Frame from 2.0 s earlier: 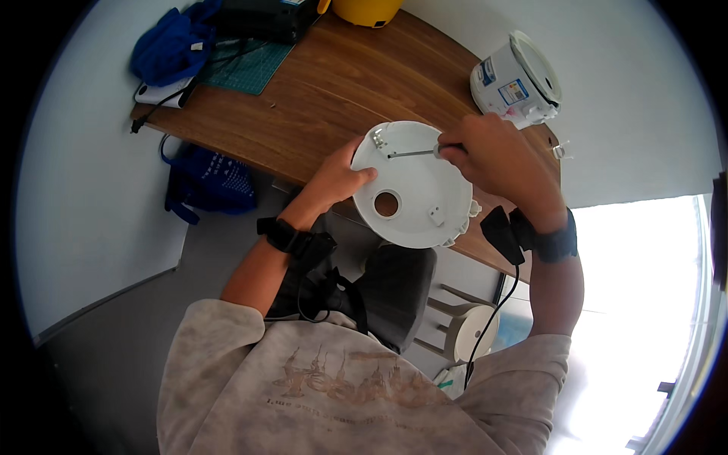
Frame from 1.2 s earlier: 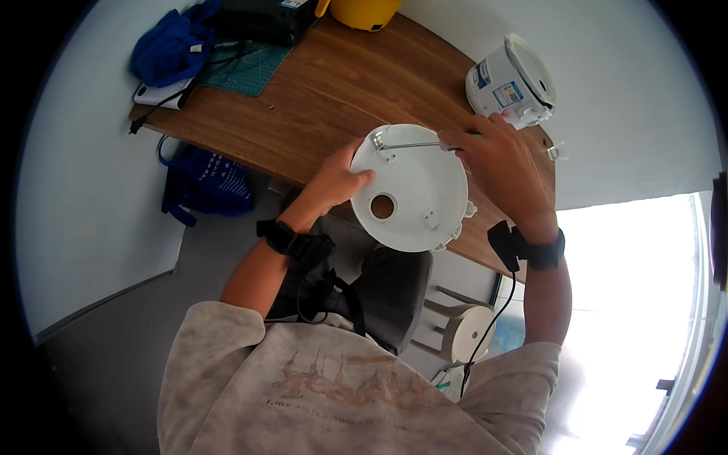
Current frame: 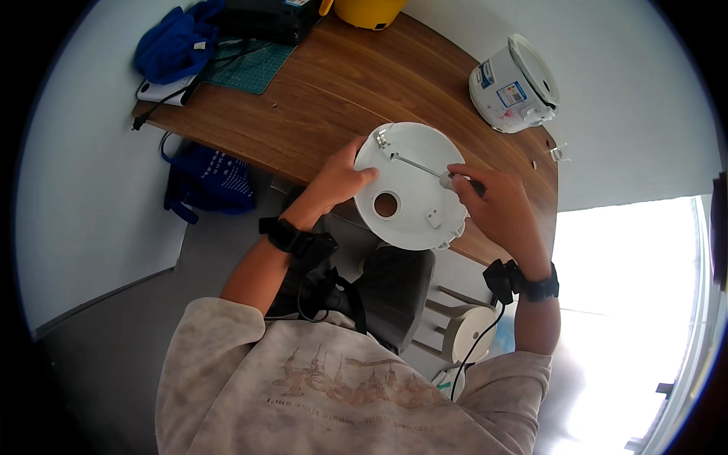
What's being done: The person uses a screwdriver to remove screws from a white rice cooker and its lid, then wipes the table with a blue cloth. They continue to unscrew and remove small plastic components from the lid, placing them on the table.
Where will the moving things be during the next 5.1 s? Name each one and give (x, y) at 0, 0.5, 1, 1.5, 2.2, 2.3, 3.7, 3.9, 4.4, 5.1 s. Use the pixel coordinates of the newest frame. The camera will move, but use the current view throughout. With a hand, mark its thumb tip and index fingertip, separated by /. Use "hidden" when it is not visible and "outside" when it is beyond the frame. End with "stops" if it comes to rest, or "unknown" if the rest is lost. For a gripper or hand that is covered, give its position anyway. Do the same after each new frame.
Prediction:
gray-handled screwdriver: (440, 176) (437, 180) (420, 176) (420, 172) (430, 148) (430, 149) (436, 213) (433, 213) (431, 213) (432, 197)
left hand: (374, 171)/(375, 146) (374, 171)/(374, 146) (379, 170)/(367, 150) (382, 172)/(365, 152) (378, 170)/(364, 147) (378, 171)/(365, 147) (361, 156)/(372, 145) (365, 160)/(373, 146) unknown
right hand: (458, 180)/(454, 175) (450, 182)/(445, 177) (423, 199)/(441, 199) (427, 195)/(438, 191) (455, 157)/(443, 148) (457, 160)/(446, 149) (450, 228)/(455, 223) (449, 229)/(454, 222) (444, 228)/(451, 220) (429, 197)/(458, 200)

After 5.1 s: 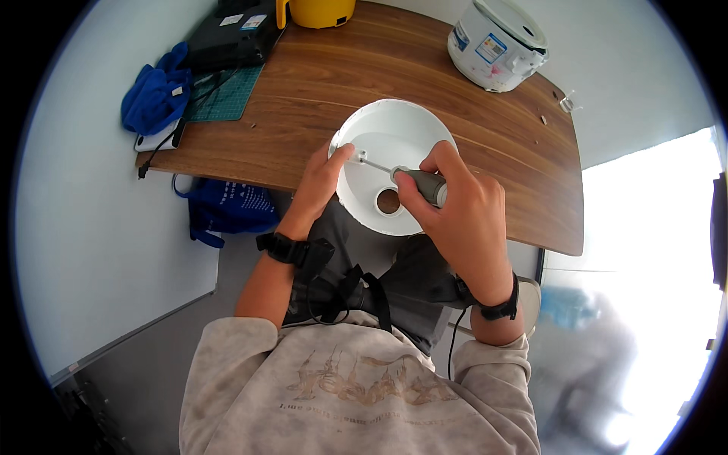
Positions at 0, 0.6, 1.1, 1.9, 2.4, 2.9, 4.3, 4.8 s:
gray-handled screwdriver: (402, 176) (405, 160) (398, 151) (392, 141) (388, 131) (380, 154) (421, 165) (422, 171)
right hand: (398, 177)/(431, 173) (416, 166)/(425, 153) (400, 142)/(419, 138) (383, 120)/(416, 114) (377, 129)/(399, 100) (370, 166)/(380, 141) (434, 169)/(450, 154) (434, 179)/(450, 160)

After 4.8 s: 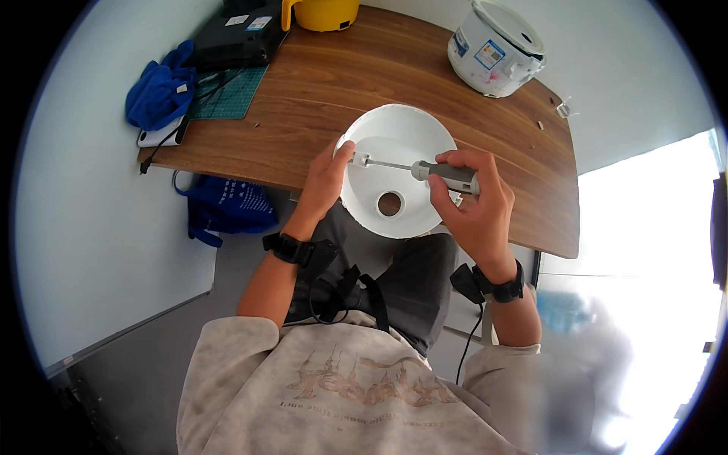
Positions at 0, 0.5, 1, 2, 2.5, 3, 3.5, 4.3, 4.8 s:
gray-handled screwdriver: (421, 171) (413, 180) (405, 171) (399, 155) (396, 144) (399, 137) (394, 153) (430, 176) (424, 176)
right hand: (433, 179)/(449, 161) (424, 194)/(436, 183) (411, 171)/(429, 165) (388, 150)/(411, 125) (374, 145)/(409, 124) (404, 133)/(423, 103) (379, 158)/(396, 132) (443, 179)/(470, 172) (434, 182)/(462, 174)

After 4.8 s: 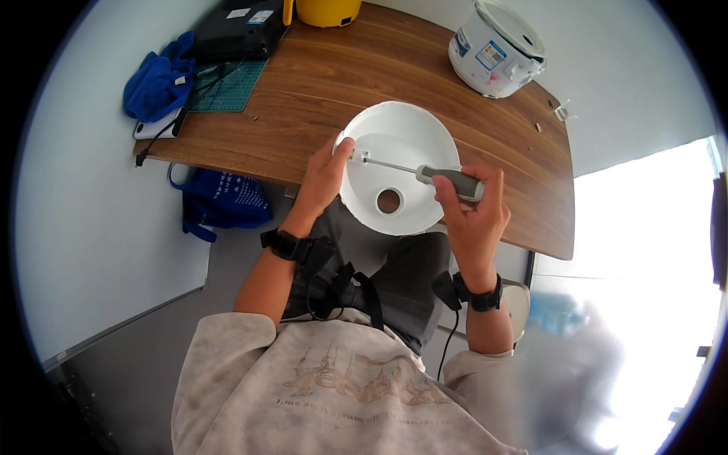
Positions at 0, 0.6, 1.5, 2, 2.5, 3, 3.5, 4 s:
gray-handled screwdriver: (423, 174) (410, 168) (392, 149) (424, 196) (417, 211) stops
left hand: (347, 139)/(356, 136) (346, 139)/(356, 136) (348, 140)/(357, 138) (357, 155)/(357, 141) stops
right hand: (433, 180)/(462, 173) (414, 171)/(439, 157) (391, 161)/(403, 129) (444, 215)/(459, 194) (430, 235)/(434, 219) (425, 232)/(428, 216) (429, 228)/(433, 210) (428, 230)/(431, 210)

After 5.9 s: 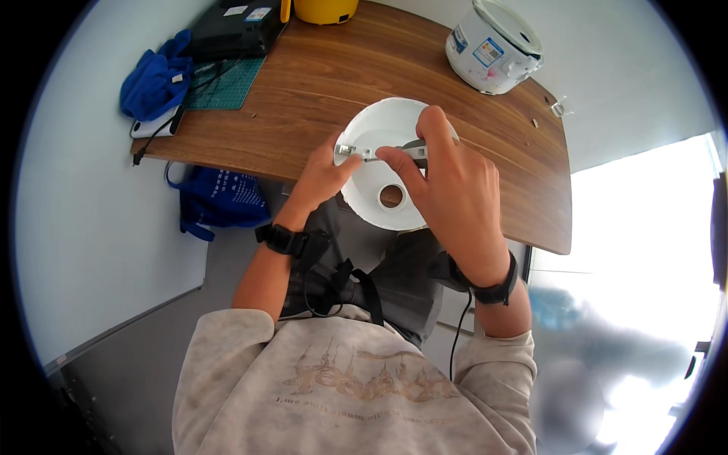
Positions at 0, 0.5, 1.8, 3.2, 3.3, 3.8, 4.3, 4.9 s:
gray-handled screwdriver: (404, 152) (390, 137) (390, 168) (413, 197) (413, 197) (419, 190) (430, 172) (365, 150)
right hand: (394, 153)/(425, 137) (381, 144)/(392, 119) (392, 191)/(391, 157) (422, 214)/(430, 201) (422, 214)/(430, 200) (437, 209)/(432, 186) (432, 197)/(441, 185) (373, 166)/(381, 161)

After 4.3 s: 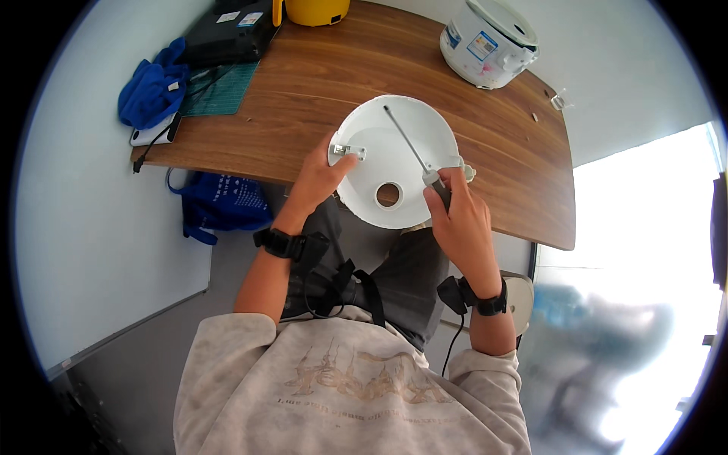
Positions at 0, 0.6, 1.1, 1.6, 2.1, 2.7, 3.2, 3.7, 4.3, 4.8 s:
white round rice cooker lid: (395, 162) (395, 160) (397, 161) (392, 161) (393, 157) (384, 152) (334, 113) (336, 156) (345, 149) (342, 150)
gray-handled screwdriver: (425, 169) (360, 150) (348, 151) (436, 149) (503, 184) (510, 185) (507, 184) (507, 183) (504, 183) (501, 175)
left hand: (354, 155)/(351, 136) (346, 148)/(349, 140) (344, 146)/(350, 138) (348, 153)/(349, 138) (354, 151)/(349, 137) (344, 149)/(342, 138) (299, 130)/(309, 126) (307, 123)/(303, 120) (314, 98)/(323, 106) (305, 112)/(319, 117)
right hand: (428, 196)/(437, 183) (369, 166)/(377, 160) (362, 168)/(369, 160) (437, 165)/(443, 152) (498, 189)/(500, 198) (497, 185)/(490, 189) (497, 185)/(490, 188) (497, 185)/(490, 185) (493, 187)/(494, 182) (499, 194)/(507, 176)

